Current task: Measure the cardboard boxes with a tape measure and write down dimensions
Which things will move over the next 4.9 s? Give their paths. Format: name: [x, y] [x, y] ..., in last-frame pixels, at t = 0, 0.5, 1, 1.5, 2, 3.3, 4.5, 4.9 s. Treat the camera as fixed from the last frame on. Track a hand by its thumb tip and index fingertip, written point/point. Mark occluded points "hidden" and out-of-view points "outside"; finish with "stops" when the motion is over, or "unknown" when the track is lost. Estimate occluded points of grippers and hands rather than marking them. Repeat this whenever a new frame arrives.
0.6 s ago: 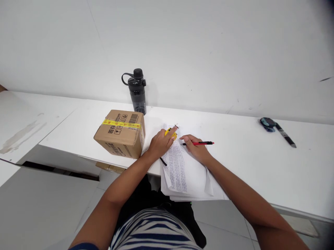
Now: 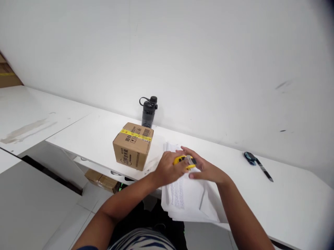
cardboard box with yellow tape: [133, 145] [133, 145] [133, 145] [133, 145] [133, 145] [125, 141] [130, 154] [130, 153]
yellow tape measure: [185, 162] [155, 166] [166, 140] [161, 139] [135, 165] [160, 135] [140, 143] [152, 145]
red and black pen: [185, 157] [176, 154] stops
left hand: [184, 168]/[189, 158] [143, 164]/[142, 158] [119, 127]/[113, 135] [125, 131]/[119, 137] [141, 118]/[137, 122] [117, 154]/[116, 128] [115, 166]/[110, 145] [116, 164]/[114, 144]
right hand: [185, 170]/[180, 147] [157, 171]/[156, 159] [167, 146]/[165, 135] [163, 143]/[158, 130] [126, 170]/[133, 153] [155, 143]/[166, 126] [141, 147]/[134, 136] [153, 149]/[145, 137]

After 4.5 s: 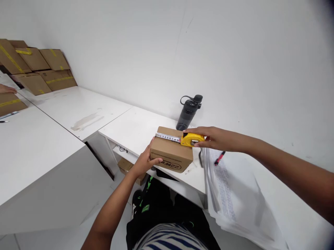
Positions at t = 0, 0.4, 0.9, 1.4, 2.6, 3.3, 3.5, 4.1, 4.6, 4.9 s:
cardboard box with yellow tape: [172, 149] [172, 148] [173, 148] [174, 149] [177, 133] stops
yellow tape measure: [192, 140] [206, 143] [212, 145] [212, 146] [254, 152] [225, 153] [219, 154] [220, 154] [224, 156] [224, 156]
red and black pen: [220, 158] [220, 158] [220, 158] [220, 158] [220, 158] [220, 158] [220, 158] [273, 175] [261, 176] [258, 176]
left hand: [162, 159]/[155, 138] [163, 157]/[158, 138] [162, 156]/[158, 139] [164, 156]/[158, 135] [173, 150]/[159, 134] [230, 157]/[220, 145] [225, 156]/[214, 147] [226, 160]/[217, 151] [226, 160]/[222, 153] [227, 161]/[224, 154]
right hand: [194, 144]/[183, 132] [209, 148]/[195, 134] [215, 150]/[201, 137] [214, 151]/[201, 137] [256, 160]/[266, 131] [238, 153]/[232, 145] [246, 155]/[236, 147] [249, 160]/[243, 164] [240, 165]/[241, 175] [237, 166]/[237, 175]

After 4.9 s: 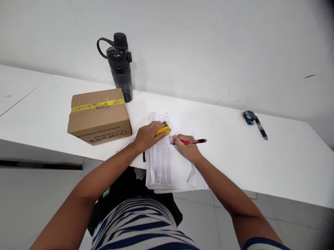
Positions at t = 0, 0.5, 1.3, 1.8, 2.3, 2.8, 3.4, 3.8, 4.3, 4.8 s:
yellow tape measure: [163, 129] [163, 130] [163, 130] [164, 129] [164, 129] [164, 130] [163, 131] [156, 137] [95, 164] [104, 102]
red and black pen: [189, 142] [191, 142] [191, 141] [191, 141] [191, 141] [192, 141] [196, 143] [186, 139] [175, 135] [165, 131]
left hand: [165, 134]/[163, 126] [166, 134]/[164, 126] [166, 134]/[164, 126] [166, 134]/[165, 127] [166, 134]/[165, 127] [166, 134]/[165, 127] [165, 135]/[166, 126] [160, 142]/[158, 128] [67, 180]/[71, 158] [30, 118]/[29, 134]
right hand: [172, 137]/[173, 145] [173, 137]/[174, 146] [173, 137]/[175, 147] [173, 137]/[176, 147] [174, 137]/[178, 147] [175, 136]/[179, 147] [179, 132]/[179, 135] [165, 144]/[166, 123] [112, 164]/[91, 153] [119, 113]/[112, 94]

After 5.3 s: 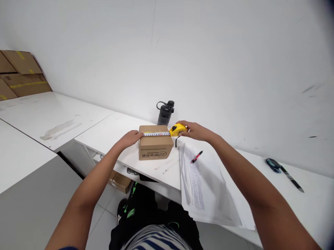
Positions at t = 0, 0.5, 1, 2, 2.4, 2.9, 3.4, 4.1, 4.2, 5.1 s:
cardboard box with yellow tape: [156, 142] [156, 142] [156, 142] [148, 152] [149, 157] [149, 152] [149, 151] [148, 153] [148, 154] [149, 156]
yellow tape measure: [178, 130] [169, 153] [162, 149] [155, 132] [137, 133] [167, 140] [175, 143] [152, 135] [145, 134] [134, 133]
left hand: [144, 133]/[139, 139] [156, 117]/[151, 119] [158, 118]/[154, 122] [137, 163]/[131, 146] [137, 146]/[132, 132] [138, 145]/[134, 134] [138, 144]/[135, 133] [138, 144]/[134, 133] [138, 144]/[134, 133] [137, 146]/[130, 134]
right hand: [181, 133]/[175, 125] [167, 154]/[165, 142] [160, 150]/[161, 138] [155, 138]/[154, 125] [137, 136]/[131, 126] [167, 144]/[161, 133] [177, 148]/[171, 136] [153, 140]/[147, 128] [146, 139]/[140, 127] [132, 138]/[131, 121]

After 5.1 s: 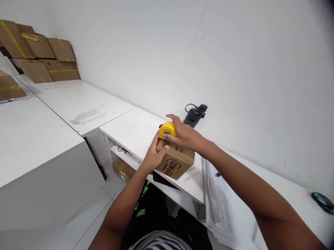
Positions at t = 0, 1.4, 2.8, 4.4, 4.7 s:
cardboard box with yellow tape: [175, 158] [174, 153] [171, 137] stops
yellow tape measure: [168, 131] [213, 152] [224, 214] [225, 161] [228, 162]
red and black pen: [218, 175] [218, 175] [218, 175] [271, 197] [264, 191]
left hand: [167, 145]/[159, 130] [172, 149]/[168, 135] [215, 218]/[215, 196] [224, 156]/[218, 152] [228, 157]/[224, 154]
right hand: [165, 136]/[165, 117] [211, 159]/[209, 141] outside/[233, 198] [247, 182]/[240, 186] [238, 178]/[247, 192]

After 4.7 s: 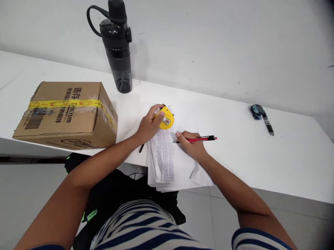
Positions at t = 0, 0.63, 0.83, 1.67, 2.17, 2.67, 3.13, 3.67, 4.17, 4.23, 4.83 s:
yellow tape measure: [165, 118] [165, 118] [166, 118] [166, 119] [163, 121] [171, 156] hidden [19, 94] [103, 103] [102, 104] [51, 164]
red and black pen: [197, 140] [196, 138] [197, 138] [198, 138] [193, 138] [181, 143] [164, 150] stops
left hand: [163, 113]/[163, 107] [162, 113]/[165, 105] [162, 113]/[166, 106] [164, 114]/[167, 106] [162, 116]/[166, 108] [170, 173]/[173, 149] unknown

